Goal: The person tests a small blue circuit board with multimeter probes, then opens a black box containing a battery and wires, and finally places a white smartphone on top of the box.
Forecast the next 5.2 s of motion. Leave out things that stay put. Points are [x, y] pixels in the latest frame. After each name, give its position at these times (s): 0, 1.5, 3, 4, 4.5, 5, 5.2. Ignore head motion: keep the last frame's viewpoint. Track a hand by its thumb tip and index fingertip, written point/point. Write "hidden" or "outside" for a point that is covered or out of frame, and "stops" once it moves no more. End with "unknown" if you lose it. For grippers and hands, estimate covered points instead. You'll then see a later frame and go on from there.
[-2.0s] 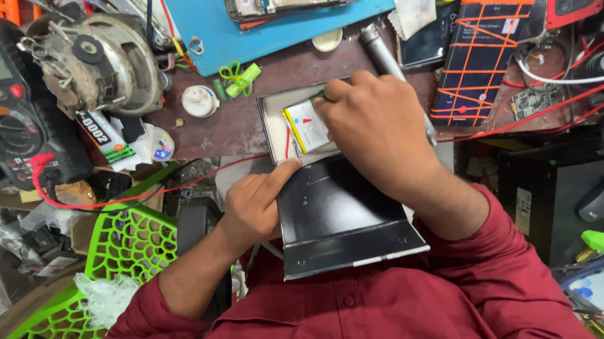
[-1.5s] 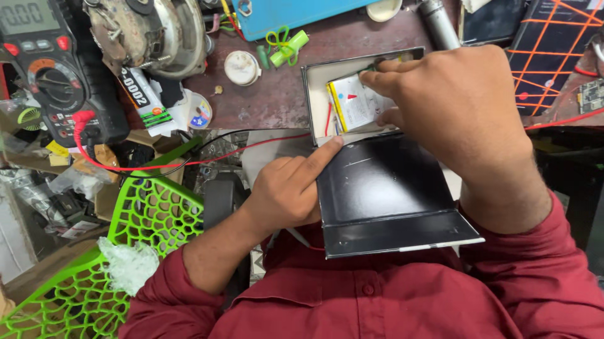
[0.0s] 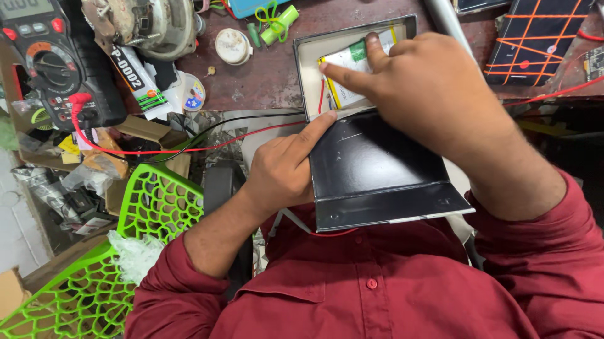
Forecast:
left hand: [332, 163]/[320, 144] [329, 159]/[315, 147] [333, 162]/[316, 149] [330, 162]/[320, 141] [319, 168]/[300, 162] [326, 166]/[314, 149] [332, 164]/[321, 144]
right hand: [371, 84]/[334, 64] [376, 78]/[343, 52] [380, 81]/[347, 54] [373, 64]/[360, 56] [374, 63]/[357, 50] unknown

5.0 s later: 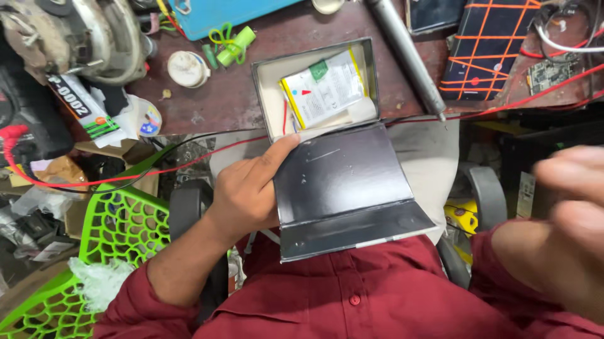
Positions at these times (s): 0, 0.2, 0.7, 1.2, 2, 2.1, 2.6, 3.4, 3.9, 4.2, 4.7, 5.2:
black cardboard box with hinged lid: [332, 141] [330, 141] [330, 143] [326, 141] [319, 83] [319, 83] [311, 87] [320, 94] [320, 94] [321, 95] [323, 93] [328, 94]
white smartphone: hidden hidden hidden hidden [296, 165] [305, 177] [305, 178] [303, 165] stops
left hand: [294, 185]/[280, 169] [299, 184]/[288, 164] [300, 185]/[290, 164] [292, 182]/[283, 169] [268, 181]/[274, 170] [274, 188]/[281, 176] [281, 189]/[282, 180] [276, 180]/[274, 173] [274, 178]/[270, 176] [274, 179]/[270, 177] [275, 176]/[270, 177] [271, 176]/[274, 170]

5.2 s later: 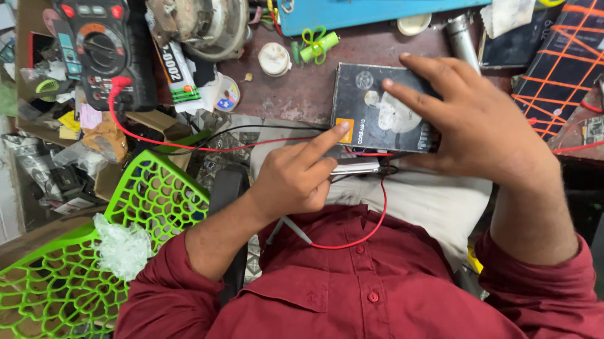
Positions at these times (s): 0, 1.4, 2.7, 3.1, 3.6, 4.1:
black cardboard box with hinged lid: [387, 108] [406, 98] [380, 96] [385, 93] stops
white smartphone: [349, 167] [395, 101] [370, 94] [367, 94] stops
left hand: [318, 172]/[323, 167] [403, 89]/[400, 65] [349, 81]/[336, 35] [342, 77]/[337, 44] [343, 82]/[337, 48] [345, 81]/[335, 49]
right hand: [401, 164]/[385, 83] [419, 142]/[438, 78] [390, 136]/[423, 61] [390, 137]/[417, 61] [393, 133]/[414, 67] [406, 125]/[437, 53]

